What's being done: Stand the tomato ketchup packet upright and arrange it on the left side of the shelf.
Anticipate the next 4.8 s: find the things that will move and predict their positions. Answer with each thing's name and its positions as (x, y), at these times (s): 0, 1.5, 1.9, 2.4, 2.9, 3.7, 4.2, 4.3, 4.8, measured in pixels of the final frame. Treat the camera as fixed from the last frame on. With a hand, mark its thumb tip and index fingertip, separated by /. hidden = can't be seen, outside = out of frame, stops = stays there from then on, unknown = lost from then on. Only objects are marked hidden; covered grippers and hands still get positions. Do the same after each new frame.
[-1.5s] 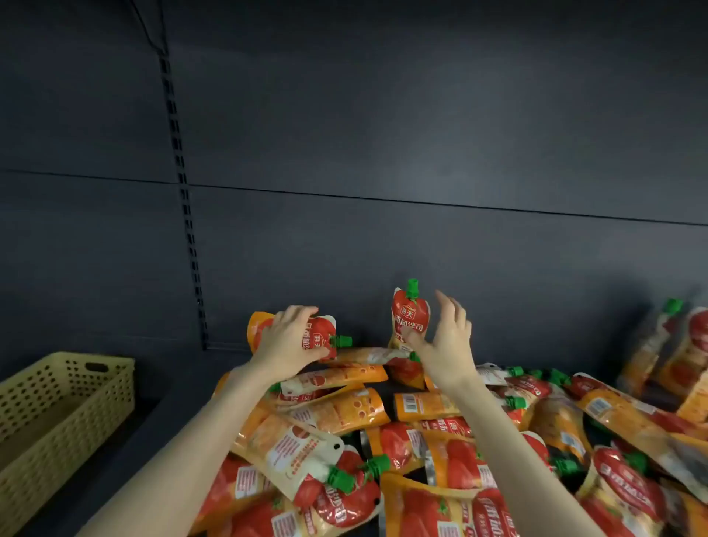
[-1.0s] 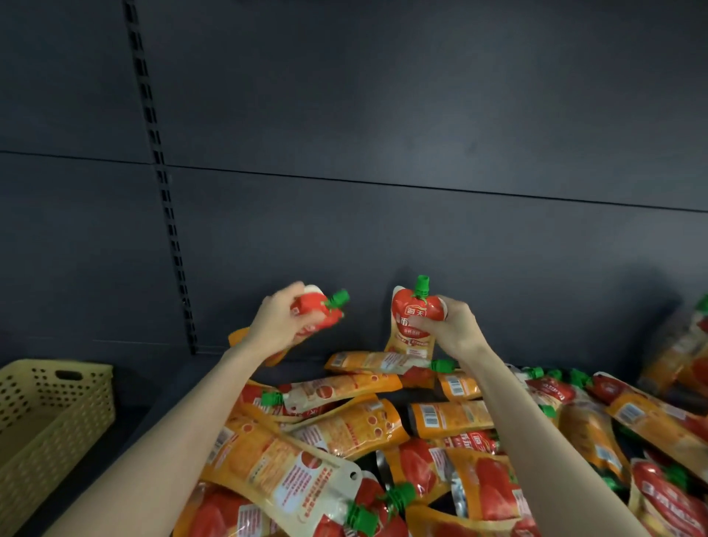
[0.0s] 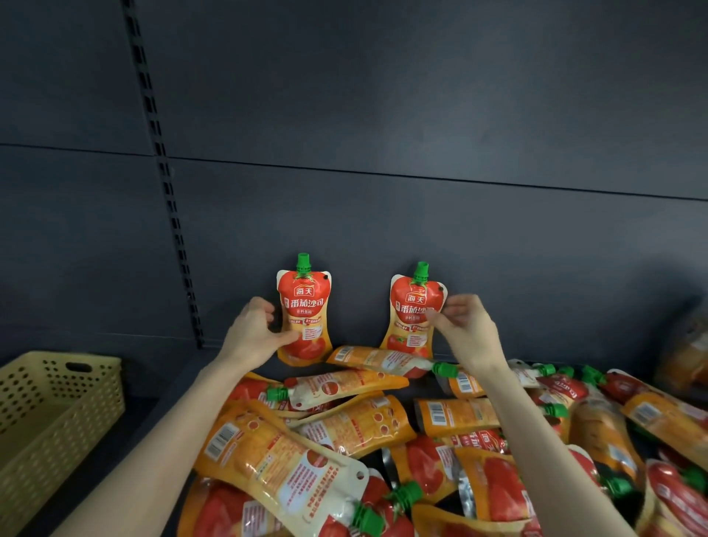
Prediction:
red and orange ketchup pouch: (414, 318) (432, 307) stops
red and orange ketchup pouch: (337, 386) (334, 339) stops
red and orange ketchup pouch: (382, 361) (391, 344) (403, 346) (401, 344) (402, 345) (420, 341) stops
red and orange ketchup pouch: (282, 465) (282, 465) (282, 465) (282, 465) (282, 465) (282, 475) (278, 471) (272, 445) (264, 390)
red and orange ketchup pouch: (354, 426) (354, 426) (354, 426) (354, 426) (354, 426) (355, 425) (345, 423) (353, 424) (390, 356)
left hand: (301, 332)/(273, 309) (338, 306)/(317, 283) (348, 300)/(337, 281) (337, 340)/(323, 308) (335, 350)/(316, 324) outside/(317, 451) outside/(303, 451) (291, 481)/(287, 427) (234, 370)/(271, 369)
right hand: (425, 309)/(445, 297) (384, 329)/(398, 302) (402, 327)/(415, 303) (393, 350)/(411, 317) (395, 349)/(419, 322) (369, 445)/(367, 399) (363, 433)/(359, 408) (368, 424)/(366, 417) (418, 365)/(396, 379)

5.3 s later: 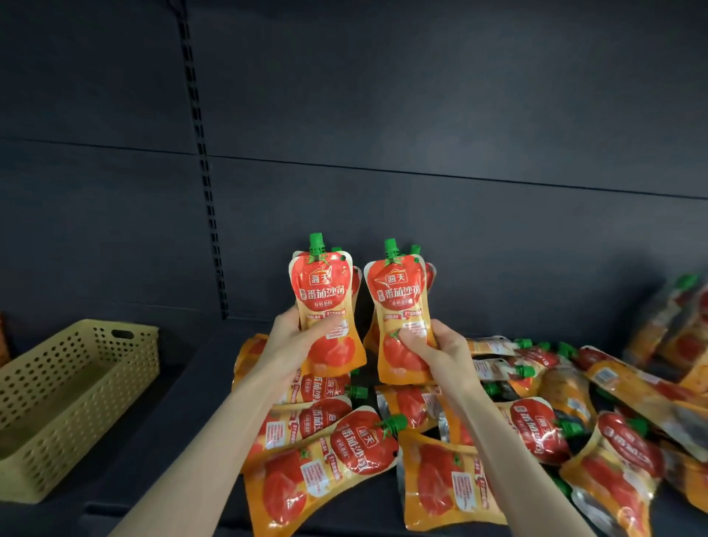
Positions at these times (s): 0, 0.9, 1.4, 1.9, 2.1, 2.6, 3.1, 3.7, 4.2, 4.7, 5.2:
red and orange ketchup pouch: (326, 312) (287, 298) (268, 291) (272, 294) (272, 293) (267, 281) stops
red and orange ketchup pouch: (403, 318) (376, 319) (377, 319) (385, 319) stops
red and orange ketchup pouch: (260, 352) (260, 352) (260, 352) (260, 352) (260, 352) (260, 352) (283, 358) (276, 354) (247, 338) (226, 327) (234, 323)
red and orange ketchup pouch: (299, 387) (299, 387) (299, 387) (299, 387) (299, 387) (299, 387) (299, 387) (288, 387) (280, 370) (298, 328) (311, 332)
left hand: (341, 314)/(336, 300) (297, 304)/(292, 287) (278, 297)/(269, 276) (282, 299)/(270, 281) (280, 301)/(261, 288) (318, 341)/(309, 327) (315, 361)/(303, 343) (311, 359)/(295, 347) (295, 333)/(268, 327) (256, 306)/(258, 301) (265, 341)/(255, 317)
right hand: (402, 329)/(402, 323) (367, 331)/(376, 313) (369, 331)/(379, 310) (376, 332)/(386, 315) (379, 338)/(388, 320) (382, 339)/(401, 323) (336, 381)/(350, 368) (330, 381)/(348, 370) (321, 340)/(337, 328) (291, 285)/(301, 263) (301, 336)/(322, 307)

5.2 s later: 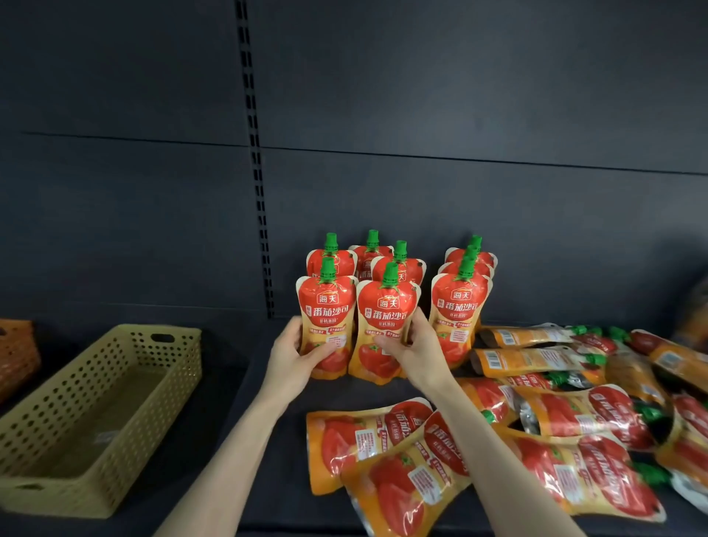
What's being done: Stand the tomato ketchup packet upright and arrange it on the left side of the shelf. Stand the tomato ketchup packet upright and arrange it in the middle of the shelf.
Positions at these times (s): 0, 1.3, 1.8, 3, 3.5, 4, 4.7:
red and orange ketchup pouch: (326, 326) (321, 311) stops
red and orange ketchup pouch: (383, 330) (384, 310) stops
red and orange ketchup pouch: (368, 440) (367, 446) (363, 468) (337, 360) (337, 363) (338, 370) (338, 370)
red and orange ketchup pouch: (415, 474) (411, 491) (411, 499) (415, 370) (412, 366) (428, 384) (428, 384)
left hand: (338, 341)/(324, 317) (413, 470)/(355, 431) (411, 487)/(354, 476) (359, 392)/(339, 356) (350, 397)/(331, 367) (343, 423)/(318, 391) outside/(701, 513)
right hand: (374, 334)/(389, 303) (428, 463)/(435, 420) (417, 463)/(454, 433) (411, 374)/(429, 345) (405, 385)/(424, 362) (448, 389)/(462, 359) outside

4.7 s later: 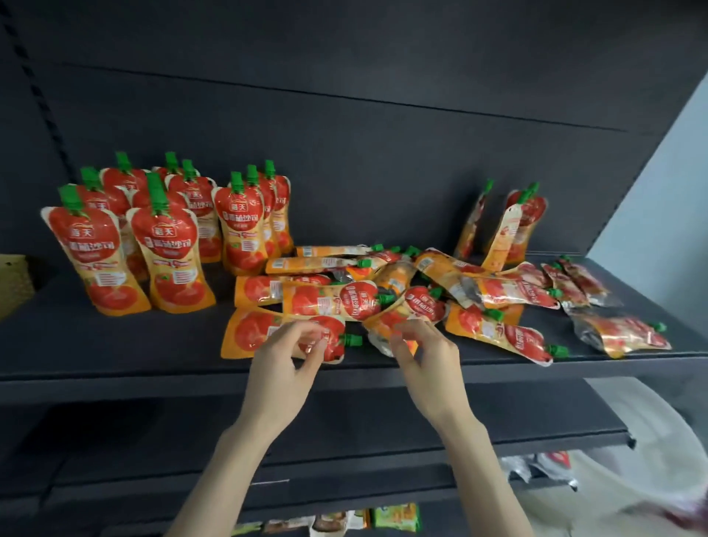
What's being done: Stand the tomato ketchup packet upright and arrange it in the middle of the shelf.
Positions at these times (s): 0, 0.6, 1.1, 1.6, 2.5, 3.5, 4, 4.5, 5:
red and orange ketchup pouch: (332, 250) (337, 248) (338, 254) (344, 216) (336, 219) stops
red and orange ketchup pouch: (371, 264) (371, 264) (366, 269) (371, 239) (381, 218) (385, 210) stops
red and orange ketchup pouch: (404, 319) (404, 319) (404, 319) (404, 319) (404, 319) (404, 319) (404, 319) (401, 324) (390, 327)
left hand: (326, 343)/(326, 330) (364, 238)/(355, 232) (360, 244)/(348, 240) (344, 203)/(345, 205) (344, 218)/(330, 200) (353, 242)/(345, 231) (344, 313)/(322, 284) (344, 305)/(323, 282) (341, 307)/(323, 281)
right hand: (392, 330)/(387, 325) (397, 239)/(397, 238) (378, 251)/(391, 238) (380, 216)/(389, 190) (376, 220)/(384, 201) (393, 236)/(393, 229) (390, 318)/(388, 313) (390, 309)/(388, 309) (376, 313)/(405, 295)

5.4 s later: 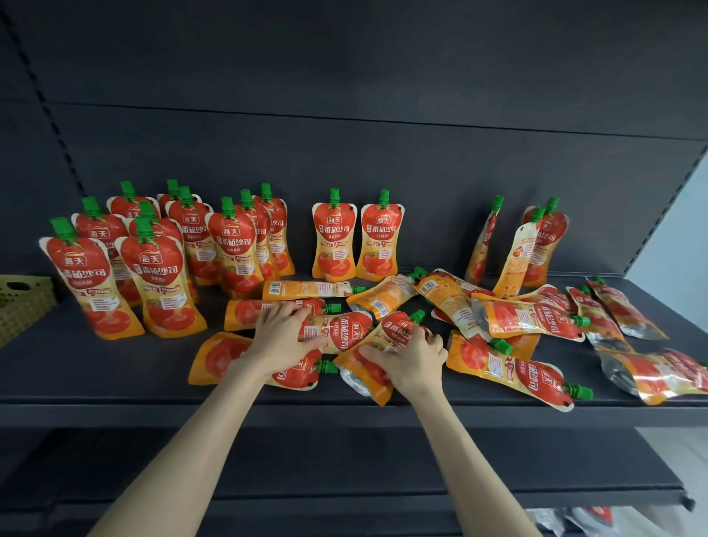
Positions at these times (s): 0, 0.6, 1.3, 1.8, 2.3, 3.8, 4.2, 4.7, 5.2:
red and orange ketchup pouch: (321, 331) (323, 304) (286, 278) (270, 262) (308, 240) (316, 249) stops
red and orange ketchup pouch: (379, 354) (391, 316) (367, 283) (357, 266) (367, 238) (361, 247) (362, 246) stops
left hand: (327, 331)/(309, 298) (324, 312)/(304, 295) (300, 283)/(274, 260) (281, 266)/(268, 250) (316, 247)/(308, 230) (322, 257)/(316, 239) (322, 263)/(311, 239) (323, 265)/(307, 247) (318, 267)/(298, 247)
right hand: (359, 344)/(411, 327) (370, 327)/(390, 307) (351, 295)/(364, 271) (345, 275)/(356, 259) (359, 245)/(367, 231) (356, 259)/(364, 247) (362, 261)/(367, 245) (361, 261)/(368, 245) (370, 260)/(384, 248)

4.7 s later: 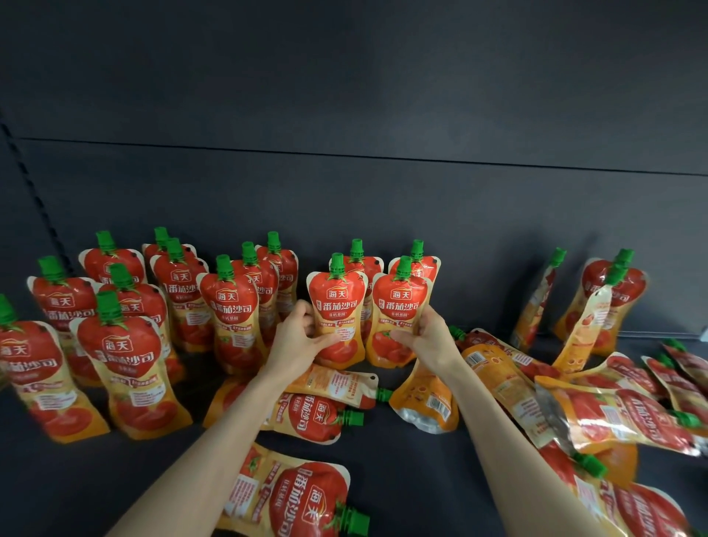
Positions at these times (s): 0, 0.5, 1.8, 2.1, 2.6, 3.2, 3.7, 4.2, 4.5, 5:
red and orange ketchup pouch: (337, 319) (337, 320) (354, 316) stops
red and orange ketchup pouch: (396, 320) (398, 322) (446, 324) stops
red and orange ketchup pouch: (329, 385) (329, 385) (359, 363) (378, 357) (388, 368) (393, 360) (392, 346) (374, 341) stops
red and orange ketchup pouch: (426, 396) (426, 396) (469, 421) (484, 376) (472, 382) (463, 377) (457, 366) (442, 346) stops
left hand: (341, 335)/(322, 311) (336, 338)/(311, 310) (348, 363)/(350, 346) (350, 335)/(357, 333) (387, 361)/(372, 348) (393, 354)/(376, 334) (394, 344)/(379, 325) (372, 342)/(365, 316) (368, 342)/(363, 312) (355, 360)/(340, 334)
right hand: (389, 328)/(397, 305) (402, 331)/(418, 312) (434, 410)/(450, 387) (442, 383)/(467, 364) (432, 382)/(454, 357) (450, 362)/(452, 336) (419, 358)/(451, 329) (431, 349)/(454, 325) (428, 348)/(450, 323) (439, 358)/(467, 325)

